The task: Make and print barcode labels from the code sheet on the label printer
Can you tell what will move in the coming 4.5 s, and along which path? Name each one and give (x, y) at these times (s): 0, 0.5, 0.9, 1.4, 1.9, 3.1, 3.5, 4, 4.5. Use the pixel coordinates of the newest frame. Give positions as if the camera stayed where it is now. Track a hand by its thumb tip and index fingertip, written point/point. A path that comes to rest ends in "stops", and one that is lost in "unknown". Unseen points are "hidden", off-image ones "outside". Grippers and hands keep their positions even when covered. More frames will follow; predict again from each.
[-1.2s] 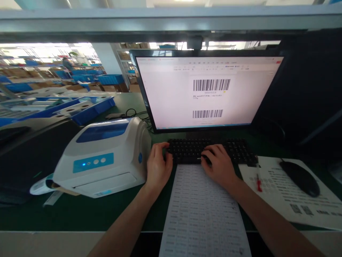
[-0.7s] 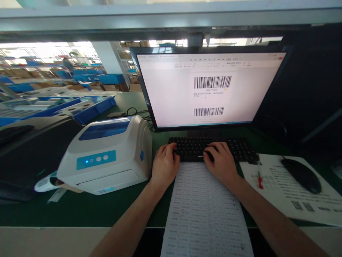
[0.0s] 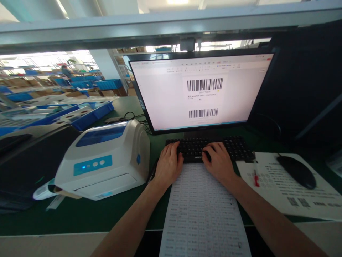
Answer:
black computer mouse: (297, 172) (297, 172) (297, 172) (297, 172) (297, 172) (297, 172) (297, 172) (294, 165) (288, 164)
left hand: (180, 154)/(182, 144) (183, 154)/(184, 144) (187, 156)/(184, 144) (187, 156)/(182, 143) (184, 158)/(185, 148) (180, 154)/(176, 143) (175, 153)/(174, 146) (173, 153)/(175, 151) (173, 153)/(174, 152)
right hand: (205, 153)/(203, 151) (206, 153)/(204, 151) (202, 151)/(201, 145) (199, 156)/(197, 153) (199, 156)/(196, 149) (199, 155)/(198, 151) (226, 148)/(224, 146) (284, 165)/(294, 154) (283, 165)/(284, 155)

